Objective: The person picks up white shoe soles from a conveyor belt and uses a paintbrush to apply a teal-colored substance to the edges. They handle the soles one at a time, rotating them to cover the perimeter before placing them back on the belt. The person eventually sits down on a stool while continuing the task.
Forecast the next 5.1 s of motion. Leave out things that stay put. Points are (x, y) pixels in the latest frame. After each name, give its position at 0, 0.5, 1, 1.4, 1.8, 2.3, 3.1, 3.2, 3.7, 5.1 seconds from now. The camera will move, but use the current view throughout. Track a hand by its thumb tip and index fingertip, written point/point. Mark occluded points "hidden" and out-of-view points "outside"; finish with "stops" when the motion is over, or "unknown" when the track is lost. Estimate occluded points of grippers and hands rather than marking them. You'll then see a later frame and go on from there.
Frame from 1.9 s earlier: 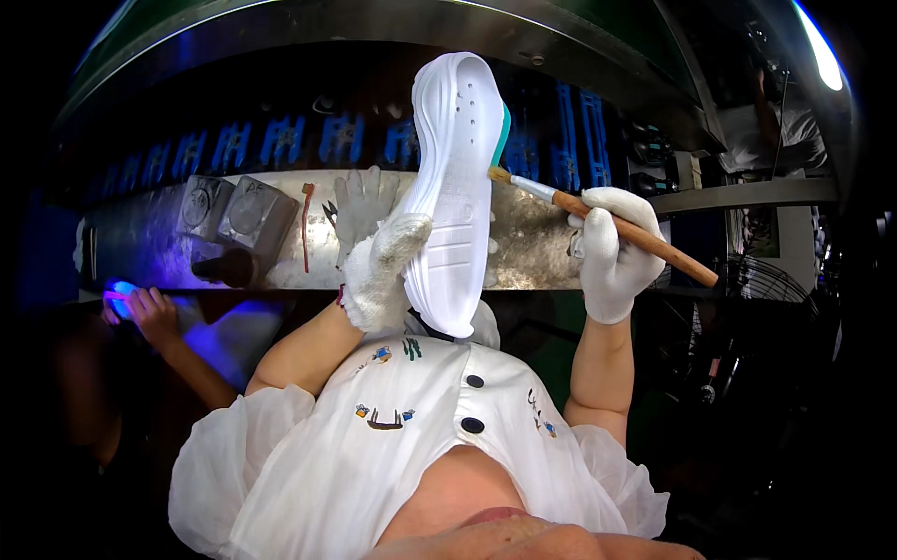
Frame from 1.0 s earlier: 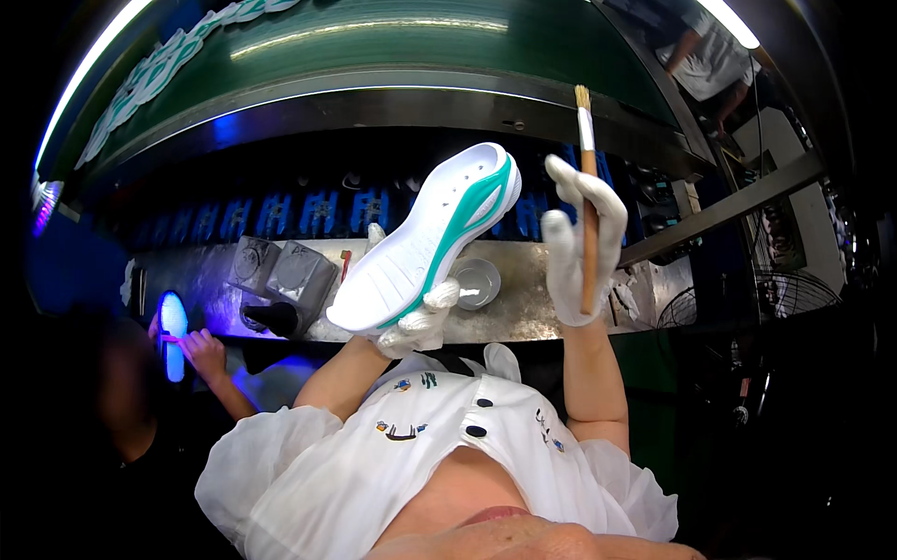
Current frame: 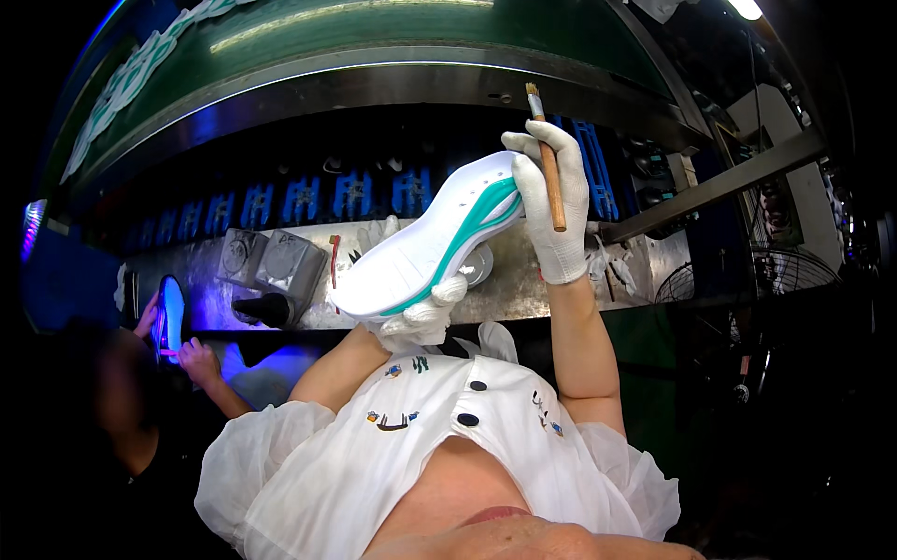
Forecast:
white and teal shoe sole: (432, 241) (425, 236) outside outside outside hidden hidden hidden hidden hidden
wooden-handled paintbrush: (548, 158) (521, 178) (564, 219) (566, 248) (569, 267) (555, 266) (539, 264) (539, 265) (529, 267) (483, 281)
left hand: (403, 215)/(482, 234) (378, 215)/(457, 228) (284, 3)/outside (297, 1)/(332, 3) (303, 0)/(316, 10) (381, 13)/(372, 3) (403, 15)/(384, 18) (404, 14)/(384, 18) (404, 13)/(383, 19) (372, 5)/outside
right hand: (520, 161)/(534, 128) (462, 235)/(510, 164) (537, 244)/(560, 210) (549, 262)/(565, 234) (577, 278)/(573, 248) (572, 273)/(564, 269) (571, 276)/(554, 273) (571, 275)/(555, 275) (558, 277)/(549, 270) (521, 422)/(523, 428)

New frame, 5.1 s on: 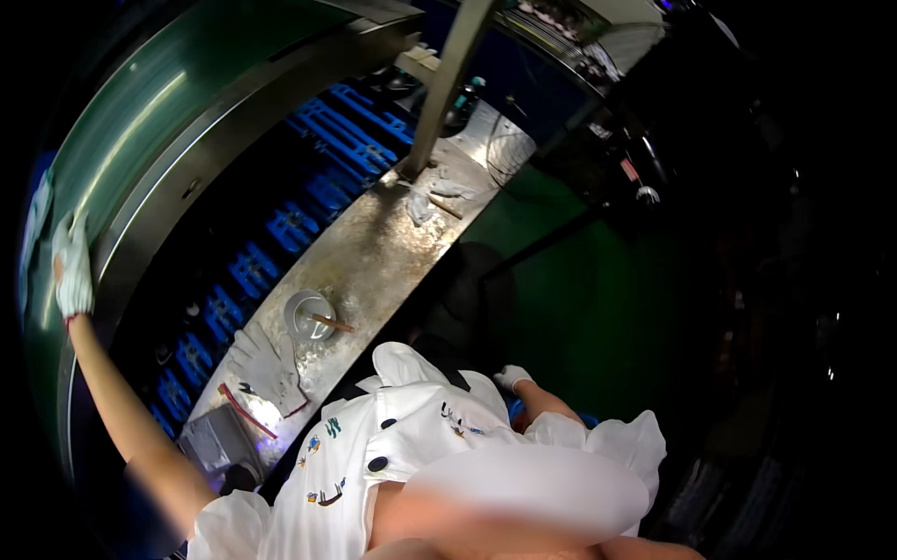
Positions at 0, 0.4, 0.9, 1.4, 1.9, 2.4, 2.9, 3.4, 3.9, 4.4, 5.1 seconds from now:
blue stool with wooden seat: (540, 419) (531, 448) (542, 434) (532, 441) (524, 448) (525, 461) (520, 465) (515, 486) (515, 486) (501, 442) (475, 396)
left hand: (82, 205)/(72, 204) (69, 218)/(68, 209) (74, 246)/(73, 242) (364, 421)/(368, 419) (541, 483)/(548, 486) (471, 486)/(473, 492) (469, 474)/(471, 479) (460, 486)/(473, 481) (458, 483)/(464, 482) (467, 493)/(481, 496) (473, 474)/(485, 455)
right hand: (491, 371)/(498, 371) (467, 434)/(471, 435) (493, 429)/(494, 431) (479, 325)/(480, 325) (436, 307)/(434, 303) (416, 341)/(405, 335) (434, 370)/(419, 365) (440, 416)/(423, 411) (481, 349)/(482, 350) (543, 363)/(547, 366) (503, 324)/(508, 322)

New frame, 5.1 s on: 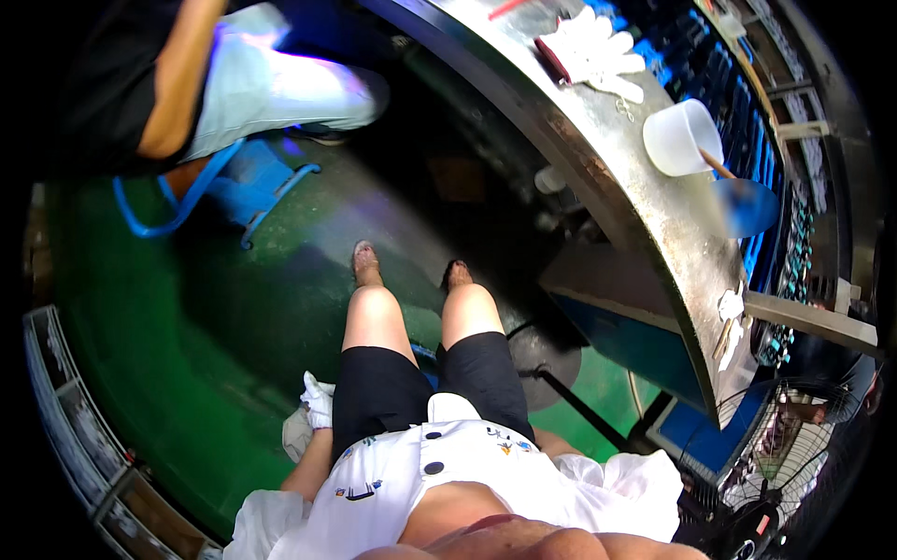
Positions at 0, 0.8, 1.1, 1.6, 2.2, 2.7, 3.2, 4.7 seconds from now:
blue stool with wooden seat: (418, 371) (343, 491) stops
left hand: (305, 368)/(334, 386) (319, 398)/(321, 387) (432, 391)/(418, 389) (442, 387)/(425, 383) (433, 396)/(416, 393) (431, 374)/(417, 369) (423, 362)/(414, 359) (422, 354)/(417, 344)
right hand: (530, 410)/(528, 415) (437, 336)/(442, 327) (402, 342)/(400, 335) (480, 385)/(496, 369) outside (435, 381)/(438, 374) (429, 361)/(427, 356) (424, 357)/(421, 348)

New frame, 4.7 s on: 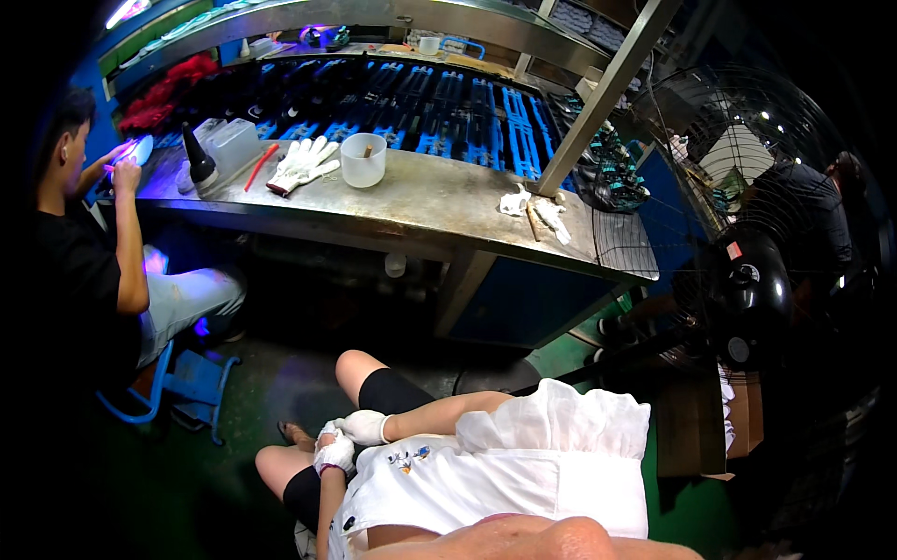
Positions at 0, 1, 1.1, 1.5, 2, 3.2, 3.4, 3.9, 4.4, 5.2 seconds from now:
left hand: (340, 432)/(337, 430) (354, 438)/(353, 432) (355, 427)/(353, 426) (353, 409)/(352, 404) (362, 401)/(365, 396) (356, 405)/(353, 407) (355, 403)/(353, 405) (360, 391)/(354, 392) (356, 414)/(354, 411) (359, 425)/(355, 426)
right hand: (342, 433)/(340, 430) (360, 445)/(364, 442) (363, 433)/(365, 429) (312, 416)/(314, 413) (309, 411)/(310, 410) (319, 410)/(315, 412) (326, 413)/(321, 416) (333, 417)/(327, 421) (357, 432)/(350, 437) (363, 459)/(351, 461)

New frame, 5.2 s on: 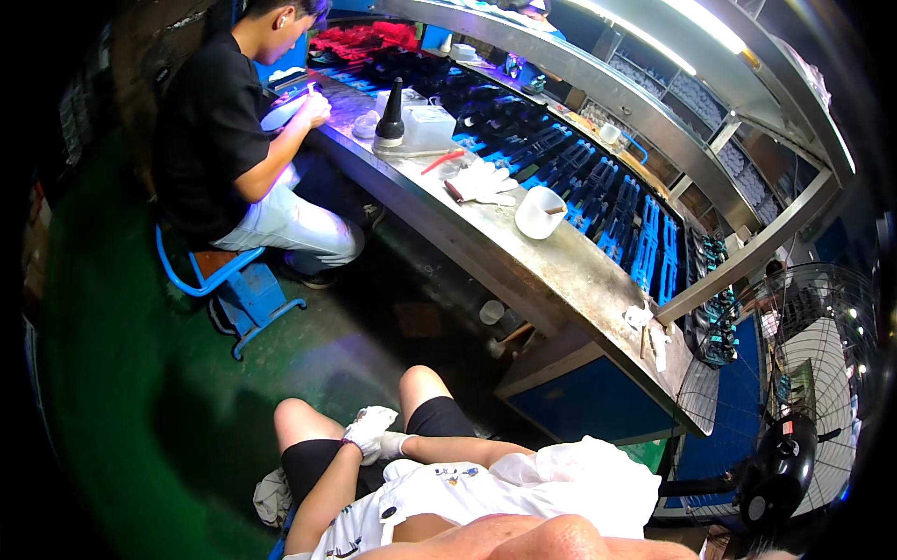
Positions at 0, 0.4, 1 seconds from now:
left hand: (391, 429)/(386, 427) (395, 424)/(385, 427) (380, 413)/(383, 410)

